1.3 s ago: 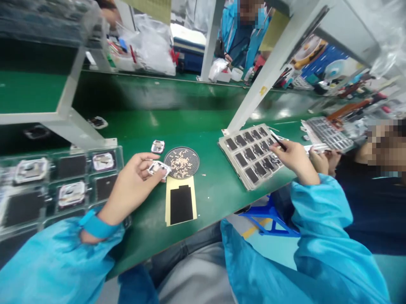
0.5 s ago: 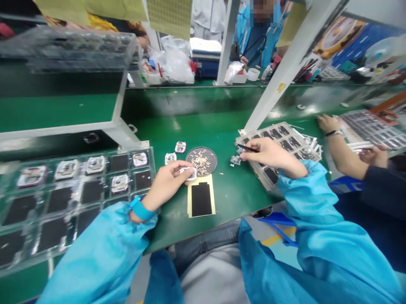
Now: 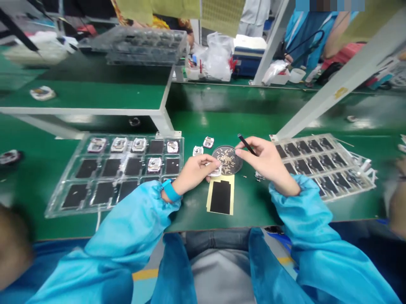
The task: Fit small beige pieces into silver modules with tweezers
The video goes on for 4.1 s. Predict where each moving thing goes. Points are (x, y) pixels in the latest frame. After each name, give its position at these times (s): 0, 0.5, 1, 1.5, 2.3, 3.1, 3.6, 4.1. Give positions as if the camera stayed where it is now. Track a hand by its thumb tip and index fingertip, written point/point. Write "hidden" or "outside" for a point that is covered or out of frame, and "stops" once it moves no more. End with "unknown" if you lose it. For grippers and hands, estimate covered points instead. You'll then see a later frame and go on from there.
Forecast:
black tweezers: (247, 145) (242, 154) (237, 155) (237, 156) (235, 160) (234, 158) (241, 159) (230, 165)
silver module: (214, 171) (214, 167) (216, 160) (218, 161) (220, 163) (217, 161) (219, 162) (217, 164)
small blue circuit board: (246, 162) (225, 159) (220, 161) (221, 161) (221, 163) hidden hidden hidden
left hand: (222, 163)/(219, 165) (216, 156)/(220, 160) (217, 165)/(221, 152) (221, 166)/(223, 153) (224, 168)/(225, 157) (217, 163)/(219, 158) (217, 165)/(222, 159) (216, 166)/(221, 161)
right hand: (236, 152)/(236, 149) (231, 159)/(233, 162) (224, 162)/(228, 167) (224, 161)/(229, 166) (221, 166)/(222, 159) (219, 163)/(221, 160) (228, 159)/(226, 159) (224, 166)/(222, 163)

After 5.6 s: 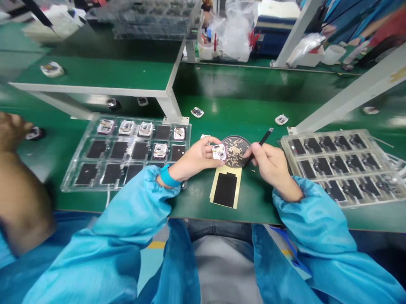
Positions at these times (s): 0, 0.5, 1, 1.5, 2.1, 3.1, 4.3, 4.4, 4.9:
black tweezers: (259, 144) (243, 156) (252, 154) (246, 161) (249, 160) (249, 156) (249, 153) (248, 152) (272, 148)
silver module: (219, 152) (217, 170) (218, 169) (218, 169) (219, 166) (221, 162) (222, 163) stops
left hand: (227, 165)/(222, 146) (222, 168)/(223, 164) (222, 169)/(223, 165) (222, 168)/(223, 164) (222, 166)/(223, 161) (221, 163)/(228, 156) stops
right hand: (250, 145)/(244, 158) (235, 158)/(236, 159) (241, 156)/(241, 158) (235, 164)/(234, 164) (238, 162)/(236, 161) (241, 156)/(241, 158) (243, 152)/(243, 153) (244, 148)/(245, 150) (276, 134)/(268, 146)

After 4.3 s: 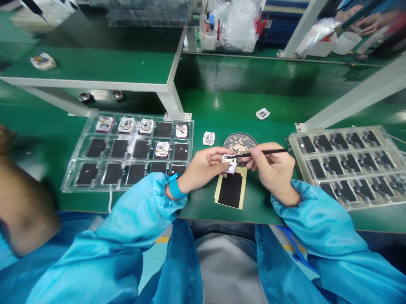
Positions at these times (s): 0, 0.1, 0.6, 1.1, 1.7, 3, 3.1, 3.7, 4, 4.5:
black tweezers: (258, 153) (257, 151) (284, 147) (284, 169) (265, 145) (249, 152) stops
silver module: (229, 163) (229, 164) (229, 163) (230, 163) (229, 166) (231, 157) stops
small blue circuit board: hidden hidden (276, 171) (275, 169) (252, 151) (232, 156) stops
right hand: (252, 151)/(251, 152) (253, 147)/(253, 149) (290, 132)/(280, 145) (277, 172)/(277, 167) (247, 147)/(252, 147) (236, 157)/(242, 167) (236, 157)/(242, 167) (233, 159)/(236, 151) stops

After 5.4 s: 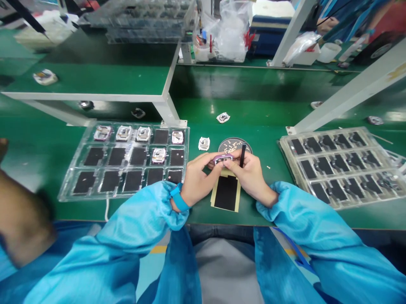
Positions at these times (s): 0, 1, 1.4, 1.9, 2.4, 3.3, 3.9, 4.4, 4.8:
black tweezers: (242, 156) (234, 162) (257, 150) (252, 154) (249, 147) (244, 158) (242, 158) (250, 155) (261, 154)
silver module: (223, 159) (220, 159) (230, 140) (239, 151) (205, 110) (178, 111) stops
silver module: (223, 117) (223, 117) (223, 117) (223, 117) (223, 117) (213, 133) (222, 179) stops
left hand: (223, 162)/(226, 155) (220, 163)/(226, 156) (223, 142)/(230, 135) (233, 153)/(241, 146) (204, 115)/(205, 108) (212, 138)/(213, 125) (224, 172)/(225, 170) (223, 170)/(226, 169) (227, 169)/(229, 167)
right hand: (221, 160)/(226, 158) (228, 163)/(225, 161) (245, 150)/(243, 147) (243, 155)/(241, 152) (243, 149)/(239, 149) (231, 165)/(232, 164) (231, 166)/(232, 165) (237, 164)/(239, 163) (246, 160)/(248, 158)

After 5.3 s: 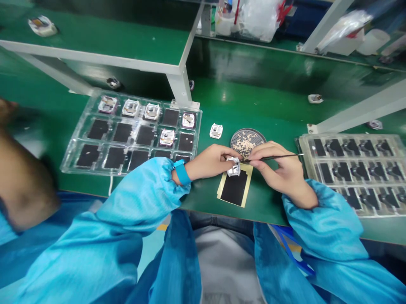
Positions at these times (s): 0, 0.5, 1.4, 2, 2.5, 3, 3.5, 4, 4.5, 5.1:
black tweezers: (273, 157) (271, 158) (270, 156) (264, 162) (310, 157) (385, 179) outside (375, 167) (296, 146) (275, 136)
silver module: (233, 166) (233, 167) (236, 163) (235, 160) (239, 159) (249, 162) (250, 161) (248, 163) (232, 170) (230, 186)
small blue circuit board: hidden hidden hidden hidden hidden hidden (400, 194) (346, 172) (280, 160) (250, 145)
left hand: (234, 165)/(242, 160) (234, 165)/(243, 160) (233, 164)/(248, 155) (236, 159)/(248, 154) (242, 161)/(240, 149) (248, 159)/(241, 153) (250, 159)/(242, 153) (250, 160)/(245, 152) (246, 155)/(240, 158) (229, 192)/(244, 175)
right hand: (251, 163)/(250, 162) (251, 163)/(248, 162) (254, 161)/(253, 159) (257, 167)/(254, 166) (297, 159)/(289, 161) unknown

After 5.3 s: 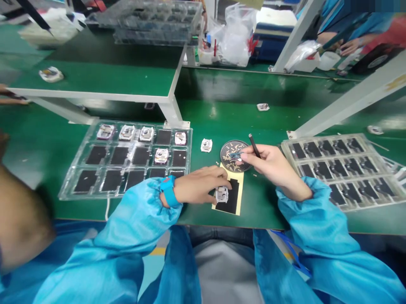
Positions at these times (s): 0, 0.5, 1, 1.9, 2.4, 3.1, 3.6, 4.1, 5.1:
black tweezers: (254, 146) (256, 152) (261, 151) (246, 152) (247, 151) (249, 153) (248, 153) (248, 153) (244, 155)
silver module: (221, 194) (223, 192) (223, 165) (226, 159) (226, 158) (227, 157) (228, 158) stops
small blue circuit board: (235, 155) (235, 165) (239, 162) (229, 158) (228, 157) (228, 157) (228, 158) (228, 159) hidden
left hand: (217, 204)/(232, 191) (221, 209)/(224, 183) (226, 175)/(224, 161) (230, 169)/(228, 153) (229, 165)/(228, 151) (231, 168)/(227, 152) (224, 155)/(229, 150) (225, 156)/(229, 151) (227, 165)/(231, 157)
right hand: (240, 155)/(239, 155) (240, 164)/(241, 163) (242, 161)/(243, 162) (231, 160)/(237, 169) (231, 159)/(236, 166) (230, 160)/(234, 154) (230, 159)/(232, 155) (230, 160)/(232, 158) (225, 162)/(231, 163)

